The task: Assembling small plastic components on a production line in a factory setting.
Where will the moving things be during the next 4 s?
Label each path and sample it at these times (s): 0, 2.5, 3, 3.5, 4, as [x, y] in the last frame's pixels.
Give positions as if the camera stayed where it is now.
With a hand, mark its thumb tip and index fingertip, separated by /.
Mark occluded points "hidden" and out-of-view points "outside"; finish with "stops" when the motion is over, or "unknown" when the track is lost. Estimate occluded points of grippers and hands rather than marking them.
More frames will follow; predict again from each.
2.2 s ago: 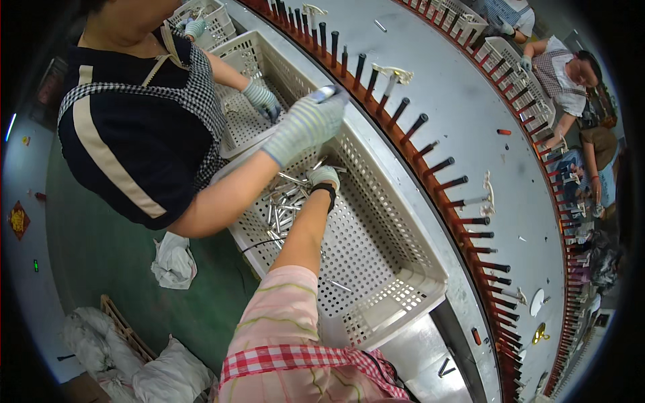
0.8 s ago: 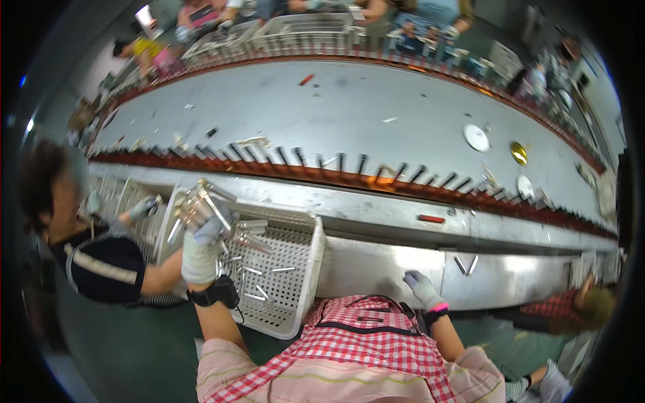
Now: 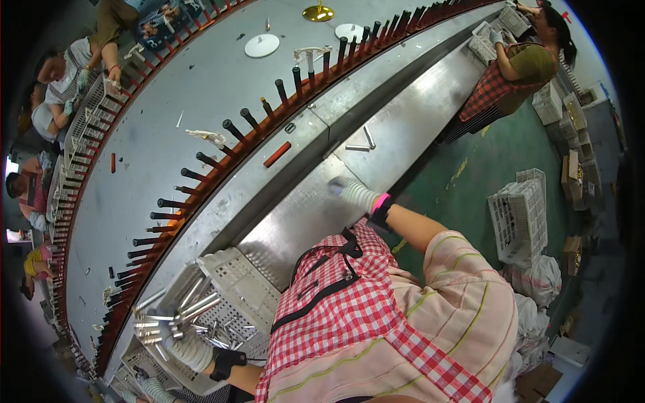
bunch of silver metal tubes: [176, 314] [173, 330] [292, 212] [316, 191] [316, 191]
brass-tipped metal tube: [369, 137] [369, 137] [339, 177] [346, 174] [340, 168]
silver metal tube: [358, 148] [358, 148] [336, 183] [331, 171] [331, 171]
left hand: [154, 331]/[153, 312] [191, 314]/[174, 308] [296, 199]/[293, 199] [284, 191]/[296, 188] [305, 195]/[298, 192]
right hand: [332, 190]/[330, 183] [362, 157]/[362, 151] [341, 176]/[337, 171] [346, 163]/[346, 167] [352, 181]/[347, 181]

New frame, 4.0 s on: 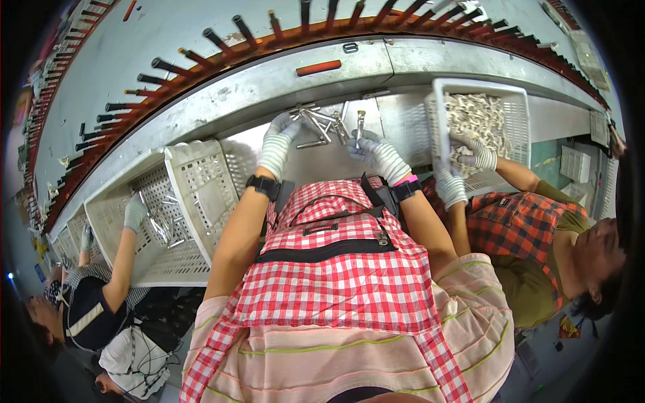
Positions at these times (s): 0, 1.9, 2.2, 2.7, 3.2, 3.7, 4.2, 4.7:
brass-tipped metal tube: [360, 127] [240, 159] [233, 136] [232, 133] [352, 124] [410, 127] [418, 126] [407, 99]
handful of cream plastic pieces: hidden hidden [456, 128] [348, 126] [332, 116] stops
left hand: [302, 125]/[296, 116] [249, 159]/[255, 151] [236, 142]/[237, 130] [242, 140]/[249, 132] [310, 138]/[309, 134] [328, 110]/[329, 101] [313, 112]/[309, 107] [361, 136]/[360, 119]
right hand: [361, 140]/[355, 135] [418, 128]/[436, 124] [437, 117]/[453, 112] [347, 136]/[350, 112] [325, 133]/[330, 112] [394, 136]/[384, 133] [401, 142]/[391, 138] [399, 108]/[380, 106]

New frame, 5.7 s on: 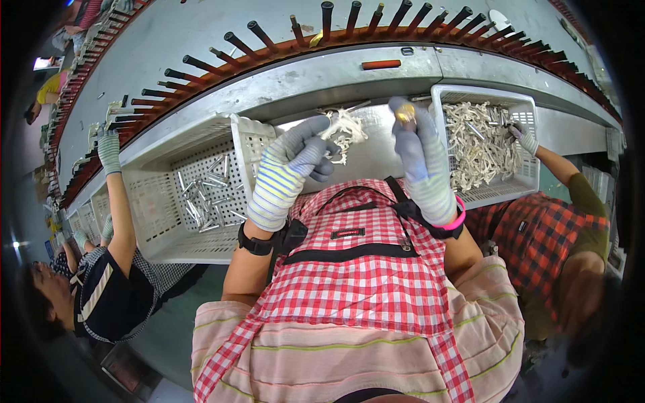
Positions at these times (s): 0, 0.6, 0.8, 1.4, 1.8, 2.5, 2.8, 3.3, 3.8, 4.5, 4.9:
brass-tipped metal tube: [406, 117] [363, 142] [363, 142] [368, 138] [374, 138] [372, 134] [366, 128] [368, 122] [367, 103] [282, 56] [233, 38]
curved cream plastic piece: [338, 126] [337, 128] [346, 131] [346, 128] [351, 124] [356, 115] [355, 110] [358, 105] [360, 95] [276, 9] [215, 36]
left hand: [322, 142]/[326, 125] [328, 159]/[328, 122] [337, 162]/[339, 125] [335, 160]/[335, 121] [335, 160]/[341, 123] [339, 154]/[345, 110] [346, 154]/[340, 104] [347, 147]/[344, 101] [350, 135]/[341, 99] [299, 19]/[300, 17] [315, 103]/[315, 99]
right hand: [394, 139]/[391, 113] [365, 164]/[362, 151] [365, 160]/[360, 148] [364, 158]/[361, 149] [365, 157]/[360, 142] [362, 146]/[361, 137] [359, 143]/[358, 144] [363, 137]/[358, 135] [355, 108]/[352, 77] [395, 116]/[392, 111] [364, 116]/[362, 110]

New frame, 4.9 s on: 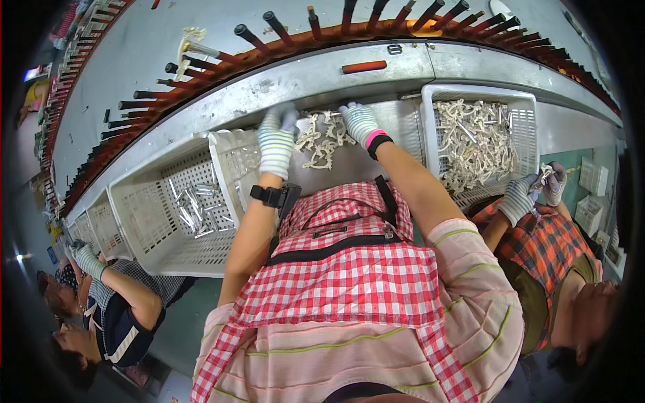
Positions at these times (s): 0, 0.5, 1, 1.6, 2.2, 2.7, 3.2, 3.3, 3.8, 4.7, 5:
brass-tipped metal tube: [333, 113] [373, 129] [365, 126] [327, 153] [298, 187] [304, 178] [314, 172] [315, 170] [356, 70] hidden hidden
curved cream plastic piece: hidden hidden [341, 126] [286, 174] [285, 181] [288, 172] [296, 168] [298, 166] [327, 78] hidden hidden
left hand: [294, 111]/[294, 106] [320, 117]/[317, 118] [334, 130]/[329, 120] [282, 194]/[286, 177] [275, 211]/[270, 171] [276, 207]/[273, 168] [286, 200]/[285, 160] [289, 198]/[286, 158] [275, 164]/[192, 123] [324, 153]/[317, 138] [310, 143]/[306, 134]
right hand: [347, 119]/[345, 111] [374, 135]/[374, 129] [358, 135]/[358, 117] [313, 167]/[313, 153] [310, 202]/[305, 186] [309, 197]/[305, 173] [314, 192]/[308, 172] [317, 187]/[311, 169] [347, 78]/[342, 60] [392, 113]/[395, 99] [467, 126]/[473, 120]

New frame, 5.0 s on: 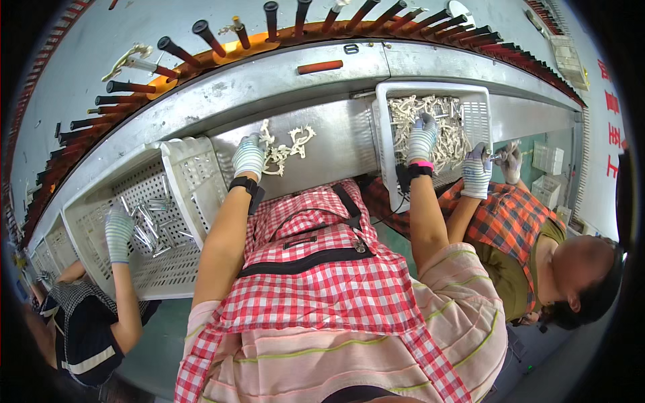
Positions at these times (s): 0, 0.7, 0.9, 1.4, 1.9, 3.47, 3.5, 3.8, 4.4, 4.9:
curved cream plastic piece: [265, 134] [268, 124] [263, 124] [268, 109] [274, 116] [285, 133] [285, 133] [291, 131] [293, 122] [310, 78]
brass-tipped metal tube: hidden hidden hidden [289, 103] [309, 98] [292, 145] [292, 145] [291, 145] [287, 136] [321, 87]
left hand: [261, 146]/[257, 138] [269, 133]/[268, 127] [267, 137]/[271, 130] [269, 133]/[259, 112] [261, 139]/[257, 120] [261, 172]/[259, 129] [261, 172]/[260, 130] [264, 172]/[269, 131] [269, 159]/[270, 118] [261, 140]/[198, 91]
right hand: [418, 119]/[424, 113] [423, 118]/[427, 117] [397, 109]/[399, 105] [279, 118]/[279, 110] [291, 114]/[289, 111] [289, 159]/[279, 135] [288, 159]/[279, 135] [289, 160]/[282, 137] [291, 151]/[284, 133] [312, 96]/[305, 78]

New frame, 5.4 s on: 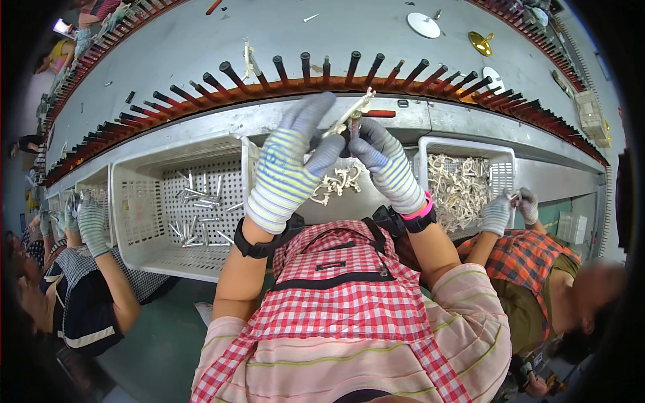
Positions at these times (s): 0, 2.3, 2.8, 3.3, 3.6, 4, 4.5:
curved cream plastic piece: [351, 112] [354, 156] [355, 166] [359, 169] [357, 164] [349, 160] [449, 43]
brass-tipped metal tube: [355, 127] [412, 124] stops
silver metal tube: hidden [349, 172] [350, 183] [351, 187] [348, 181] [350, 172] [446, 54]
left hand: [335, 143]/[327, 102] [338, 188]/[337, 152] [340, 198]/[341, 164] [337, 198]/[347, 164] [341, 197]/[342, 160] [342, 188]/[309, 132] [298, 208]/[263, 168]
right hand: [356, 142]/[346, 121] [357, 189]/[350, 173] [354, 196]/[349, 179] [356, 199]/[351, 182] [354, 194]/[348, 180] [352, 177]/[348, 166] [435, 55]/[435, 48]

